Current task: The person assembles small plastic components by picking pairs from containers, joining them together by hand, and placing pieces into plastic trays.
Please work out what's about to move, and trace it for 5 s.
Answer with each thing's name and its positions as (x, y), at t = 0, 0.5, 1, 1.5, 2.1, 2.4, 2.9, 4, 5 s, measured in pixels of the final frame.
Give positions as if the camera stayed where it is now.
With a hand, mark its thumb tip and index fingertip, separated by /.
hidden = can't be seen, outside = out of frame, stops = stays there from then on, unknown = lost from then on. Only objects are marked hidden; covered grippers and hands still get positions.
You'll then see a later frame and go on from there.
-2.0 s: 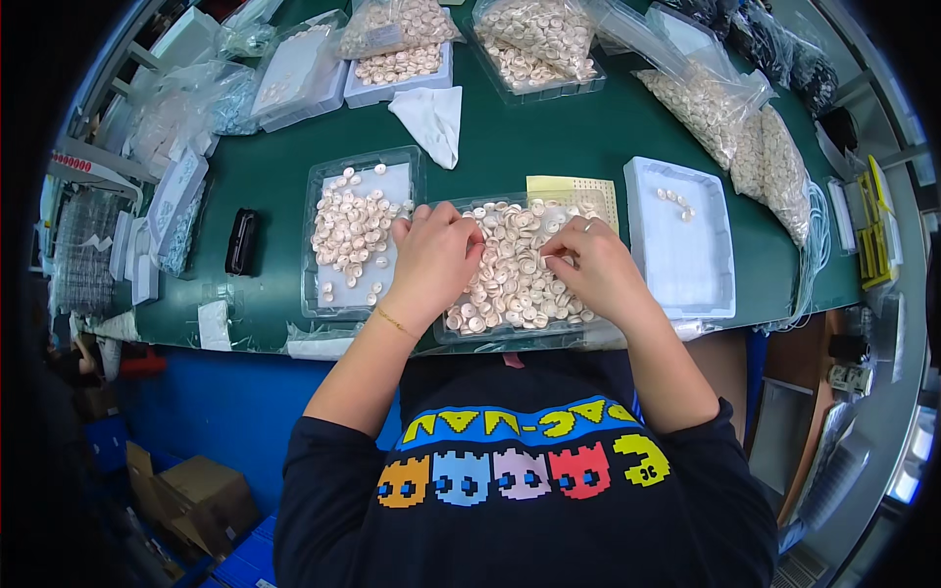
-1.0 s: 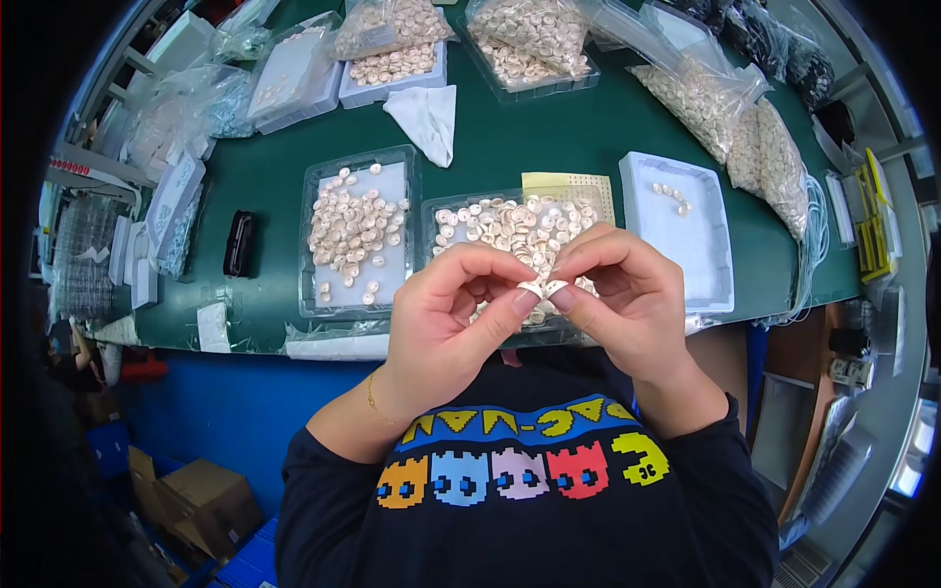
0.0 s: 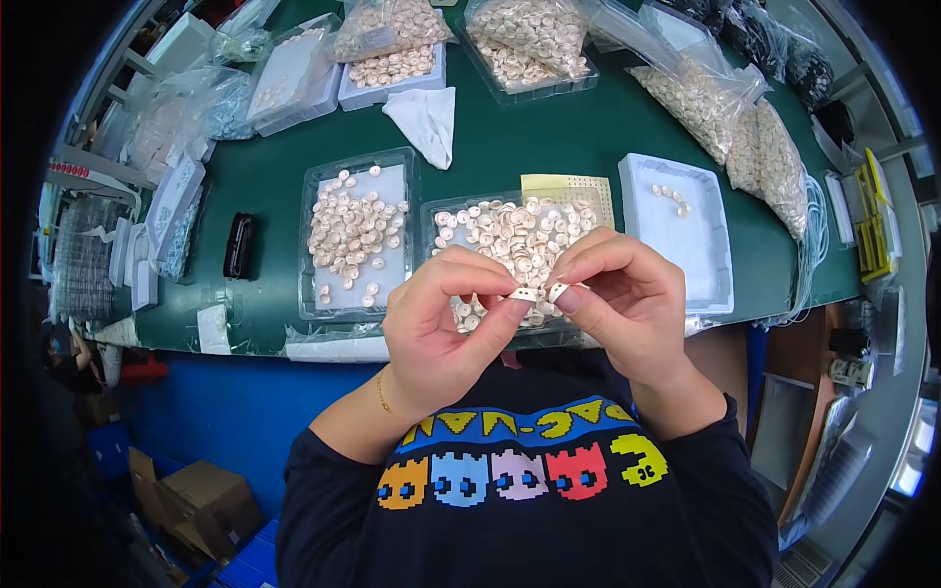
small white plastic shell: (523, 294) (524, 296) (509, 271) (509, 267) hidden hidden hidden hidden hidden
small white plastic shell: (557, 293) (563, 296) (568, 279) (568, 273) hidden hidden hidden hidden hidden
small white plastic shell: hidden hidden hidden hidden hidden hidden (488, 233) (525, 297) (509, 285)
small white plastic shell: hidden hidden hidden hidden hidden hidden (556, 258) (548, 294) (571, 280)
left hand: (519, 304)/(507, 287) (520, 299)/(516, 283) (501, 271)/(526, 277) (504, 268)/(528, 273) (374, 215)/(383, 201) (481, 237)/(476, 232) (486, 239)/(478, 238) (524, 309)/(524, 286) (504, 285)/(528, 294)
right hand: (561, 301)/(563, 278) (564, 296)/(562, 272) (572, 277)/(553, 265) (571, 272)/(548, 258) (588, 238)/(572, 224) (568, 236)/(558, 224) (567, 261)/(562, 250) (550, 302)/(551, 282) (573, 275)/(551, 264)

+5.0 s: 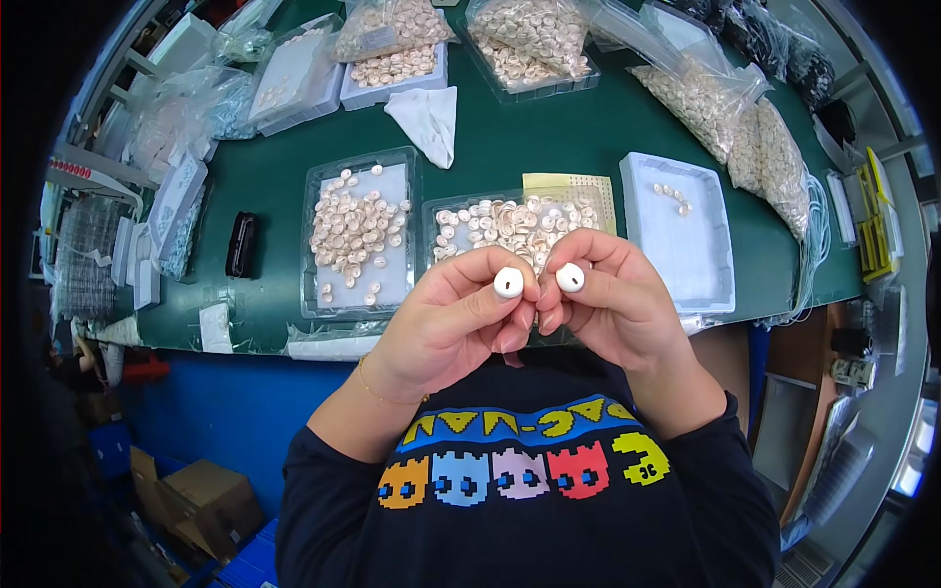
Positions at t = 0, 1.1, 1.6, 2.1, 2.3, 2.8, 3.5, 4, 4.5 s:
small white plastic shell: (509, 282) (525, 298) hidden hidden hidden hidden hidden hidden hidden
small white plastic shell: hidden hidden hidden hidden hidden (492, 233) (522, 275) (532, 287) (529, 293)
left hand: (504, 283)/(528, 291) (526, 299)/(543, 295) (373, 212)/(381, 194) (478, 250)/(476, 246) (478, 251)/(474, 246) (486, 239)/(493, 224) (519, 288)/(526, 258) (525, 297)/(515, 283) (522, 291)/(526, 281)
right hand: (573, 273)/(551, 262) (571, 284)/(550, 270) (578, 241)/(565, 228) (545, 258)/(545, 249) (547, 254)/(547, 244) (553, 250)/(545, 240) (559, 284)/(558, 265) (555, 292)/(564, 268) (564, 292)/(564, 265)

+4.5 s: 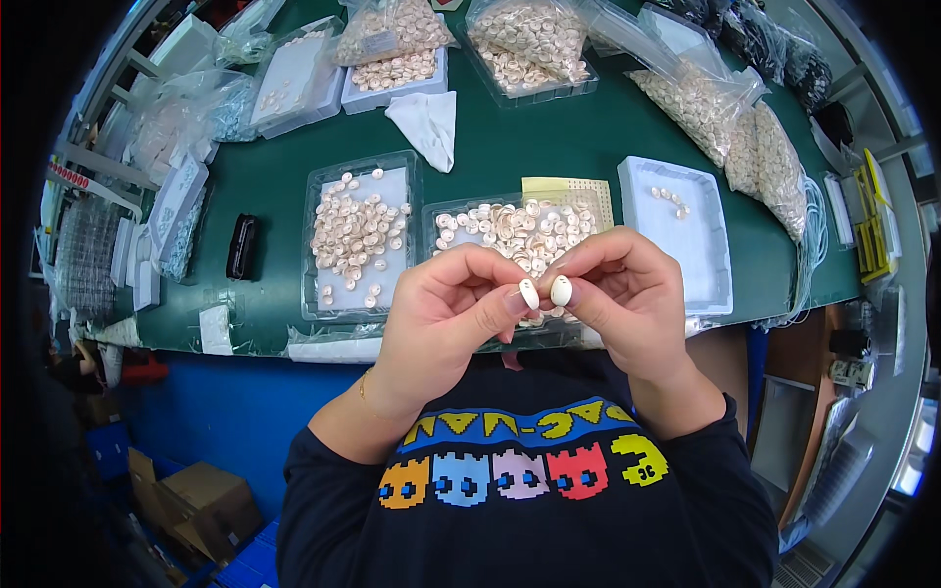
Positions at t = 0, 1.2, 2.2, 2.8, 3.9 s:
small white plastic shell: (529, 294) (521, 271) (506, 302) hidden hidden
small white plastic shell: (560, 291) (581, 263) (513, 282) hidden hidden
left hand: (522, 292)/(526, 282) (516, 269)/(534, 287) (494, 305)/(521, 276) (463, 246)/(463, 239) (518, 293)/(519, 263)
right hand: (564, 293)/(564, 266) (588, 259)/(556, 244) (546, 280)/(528, 263) (568, 258)/(563, 250) (566, 280)/(555, 258)

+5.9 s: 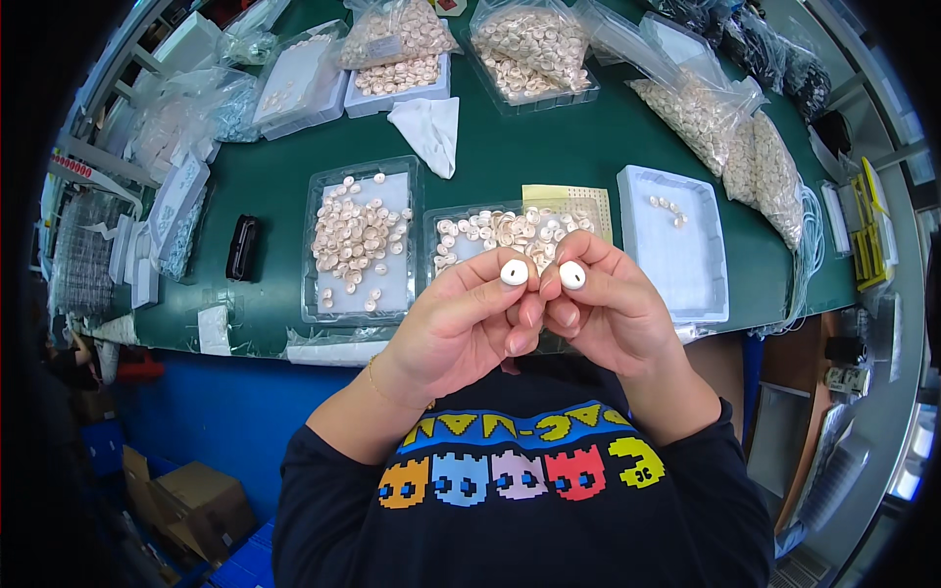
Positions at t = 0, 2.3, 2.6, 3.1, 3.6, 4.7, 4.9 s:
small white plastic shell: hidden (516, 266) (518, 268) (526, 274) (519, 274) (524, 295) (527, 298)
small white plastic shell: hidden hidden (552, 247) (541, 268) (553, 268) (548, 295) (551, 300)
left hand: (508, 269)/(526, 282) (509, 275)/(520, 260) (514, 277)/(523, 262) (524, 283)/(534, 268) (517, 283)/(521, 265) (521, 309)/(517, 289) (521, 307)/(519, 288)
right hand: (579, 270)/(567, 257) (566, 248)/(557, 242) (565, 249)/(563, 249) (547, 267)/(536, 253) (556, 273)/(542, 256) (552, 304)/(556, 281) (557, 301)/(557, 279)

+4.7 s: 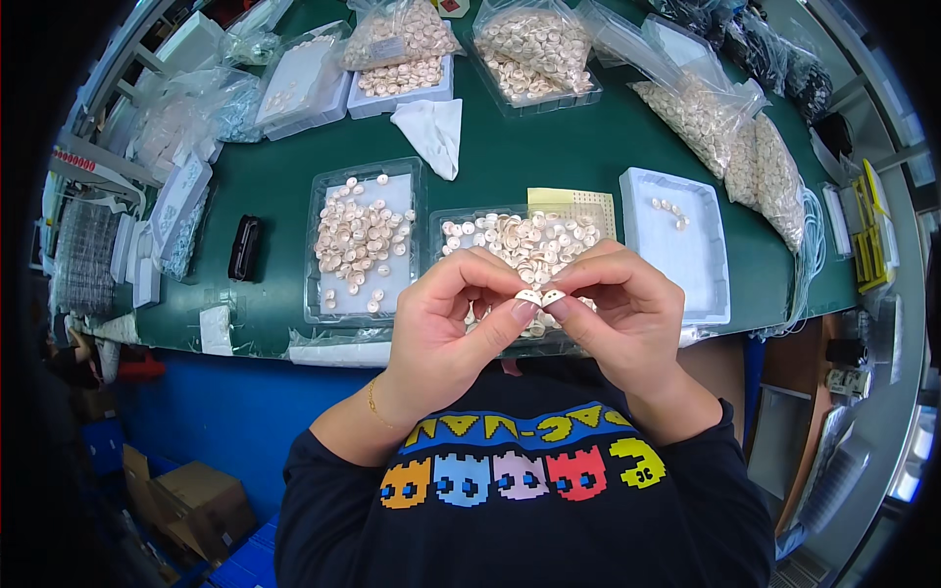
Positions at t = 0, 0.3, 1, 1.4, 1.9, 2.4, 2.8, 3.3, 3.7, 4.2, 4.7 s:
small white plastic shell: (528, 297) (531, 300) (516, 290) (515, 280) (500, 285) hidden hidden hidden hidden hidden hidden
small white plastic shell: (551, 297) (555, 302) (577, 299) (577, 288) hidden hidden hidden hidden hidden hidden hidden
small white plastic shell: hidden hidden hidden hidden hidden hidden hidden (498, 250) (500, 252) (507, 262) (528, 292)
small white plastic shell: hidden hidden hidden hidden hidden hidden hidden hidden hidden (538, 251) (555, 294)
left hand: (524, 311)/(521, 291) (524, 309)/(523, 290) (514, 290)/(537, 299) (509, 277)/(534, 293) (498, 292)/(524, 271) (472, 239)/(465, 233) (491, 251)/(475, 251) (493, 248)/(492, 244) (498, 257)/(505, 243) (503, 265)/(510, 253) (519, 300)/(516, 281)
right hand: (555, 306)/(560, 284) (560, 303)/(560, 281) (579, 295)/(564, 279) (578, 286)/(564, 271) (558, 268)/(539, 257) (559, 261)/(553, 252) (555, 261)/(555, 258) (563, 251)/(563, 248) (548, 253)/(553, 245) (551, 258)/(548, 248) (557, 304)/(554, 277)

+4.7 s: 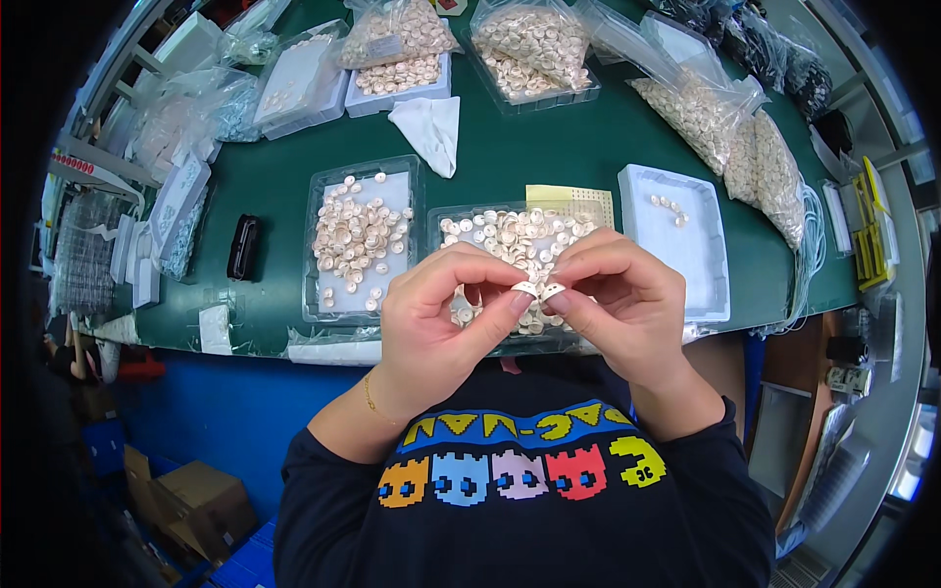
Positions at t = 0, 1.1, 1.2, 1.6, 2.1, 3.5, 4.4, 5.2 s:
small white plastic shell: (525, 290) (513, 293) (512, 292) (513, 291) (511, 285) (398, 254) hidden hidden
small white plastic shell: (551, 291) (567, 297) (569, 298) (570, 299) (567, 291) hidden hidden hidden
left hand: (516, 297)/(513, 279) (511, 290)/(527, 291) (511, 289)/(529, 296) (510, 293)/(530, 304) (505, 288)/(528, 300) (397, 220)/(412, 206) (478, 233)/(476, 229) (517, 279)/(530, 259)
right hand: (554, 301)/(551, 274) (568, 293)/(556, 270) (571, 294)/(555, 274) (571, 296)/(555, 279) (569, 290)/(554, 275) (577, 252)/(565, 239) (550, 258)/(550, 251) (554, 272)/(544, 264)

